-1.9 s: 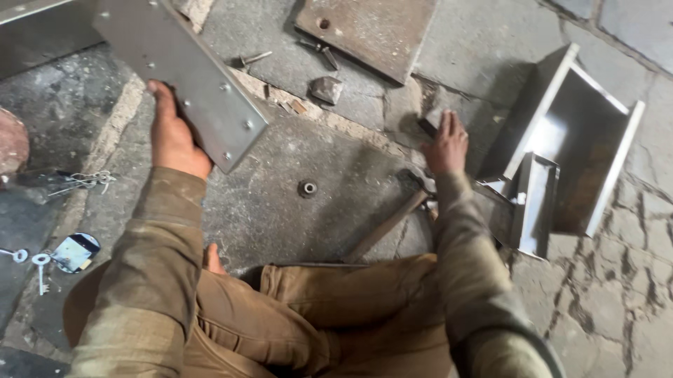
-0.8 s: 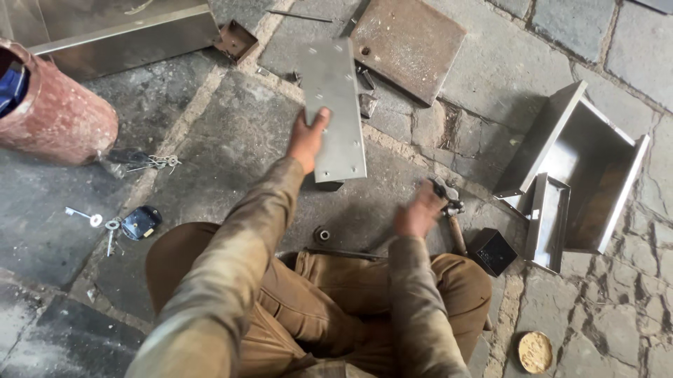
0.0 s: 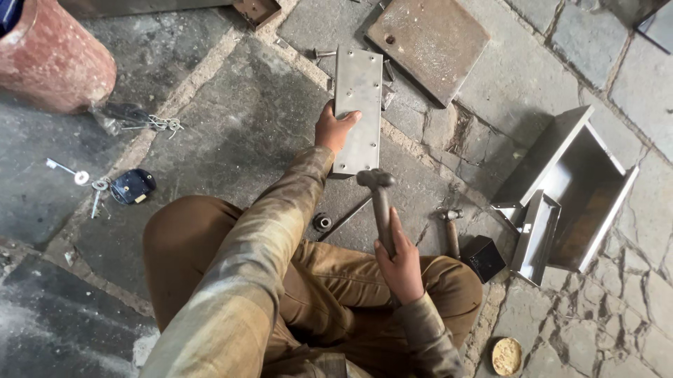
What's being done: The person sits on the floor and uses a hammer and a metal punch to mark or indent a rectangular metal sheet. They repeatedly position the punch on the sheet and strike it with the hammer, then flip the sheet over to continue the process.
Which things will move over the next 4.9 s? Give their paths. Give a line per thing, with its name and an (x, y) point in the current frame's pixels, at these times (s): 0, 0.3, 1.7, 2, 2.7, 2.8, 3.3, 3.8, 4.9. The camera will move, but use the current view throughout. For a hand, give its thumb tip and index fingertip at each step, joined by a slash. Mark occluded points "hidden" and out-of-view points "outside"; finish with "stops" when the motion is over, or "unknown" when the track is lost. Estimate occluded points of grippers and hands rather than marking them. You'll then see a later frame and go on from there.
rectangular steel sheet with folded edges: (357, 112) (358, 112) (344, 109) (341, 110) (346, 111) (348, 112) (347, 130) (352, 131) (367, 151)
large ball-peen hammer with wooden handle: (383, 218) (506, 249) (409, 192) (437, 211) (387, 201) (381, 199) (478, 232) (391, 193) (563, 255)
left hand: (359, 114)/(343, 104) (359, 116)/(345, 104) (345, 112)/(328, 102) (343, 113)/(328, 104) (347, 114)/(329, 106) (349, 118)/(331, 109) (347, 132)/(328, 123) (350, 134)/(328, 123) (362, 119)/(357, 123)
right hand: (381, 239)/(400, 202) (415, 241)/(421, 230) (404, 223)/(425, 186) (407, 224)/(408, 198) (383, 228)/(397, 196) (380, 229)/(393, 195) (421, 226)/(452, 196) (393, 222)/(410, 188) (449, 246)/(474, 218)

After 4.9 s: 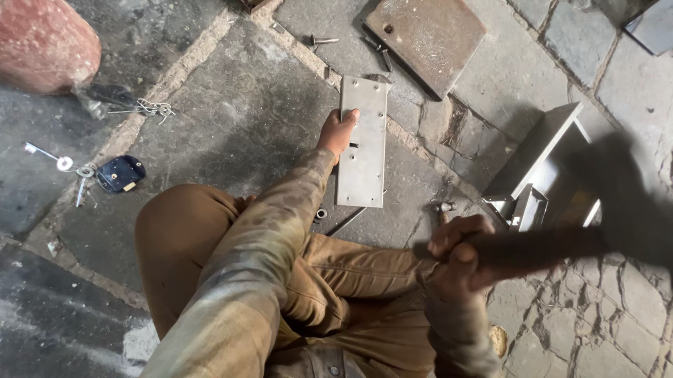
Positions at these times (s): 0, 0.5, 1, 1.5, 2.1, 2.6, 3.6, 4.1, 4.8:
rectangular steel sheet with folded edges: (363, 142) (362, 143) (360, 142) (361, 174) (362, 175) (337, 188) (338, 192) (337, 212) (340, 212)
large ball-peen hammer with wooden handle: (552, 246) (401, 190) (372, 190) (432, 185) (415, 190) (397, 199) (381, 199) (416, 187) (448, 179)
left hand: (359, 109)/(353, 113) (359, 110)/(353, 115) (351, 99)/(343, 92) (356, 112)/(348, 108) (357, 115)/(349, 112) (345, 125)/(327, 119) (345, 133)/(326, 135) (343, 151)/(324, 152) (345, 151)/(327, 153)
right hand: (445, 237)/(471, 209) (389, 220)/(407, 186) (372, 224)/(383, 189) (423, 236)/(451, 199) (396, 221)/(419, 189) (392, 235)/(413, 201) (389, 232)/(407, 200) (416, 234)/(447, 196) (416, 223)/(449, 193)

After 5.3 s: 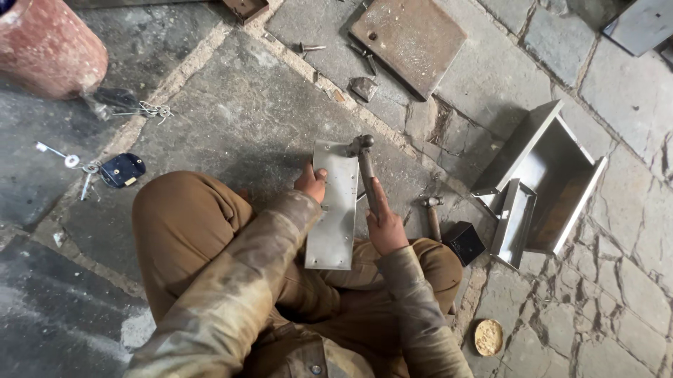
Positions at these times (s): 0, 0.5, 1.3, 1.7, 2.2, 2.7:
rectangular steel sheet with folded edges: (332, 206) (346, 210) (345, 210) (337, 204) (386, 153) (344, 111)
large ball-peen hammer with wooden handle: (369, 181) (567, 239) (383, 178) (397, 178) (415, 226) (415, 226)
left hand: (327, 163)/(316, 159) (340, 174)/(327, 171) (341, 174)/(330, 173) (336, 163)/(321, 164) (360, 154)/(354, 121) (336, 107)/(327, 96)
right hand: (369, 213)/(380, 178) (442, 210)/(453, 192) (378, 209)/(391, 175) (401, 199)/(406, 174) (392, 178)/(408, 148) (426, 236)/(434, 234)

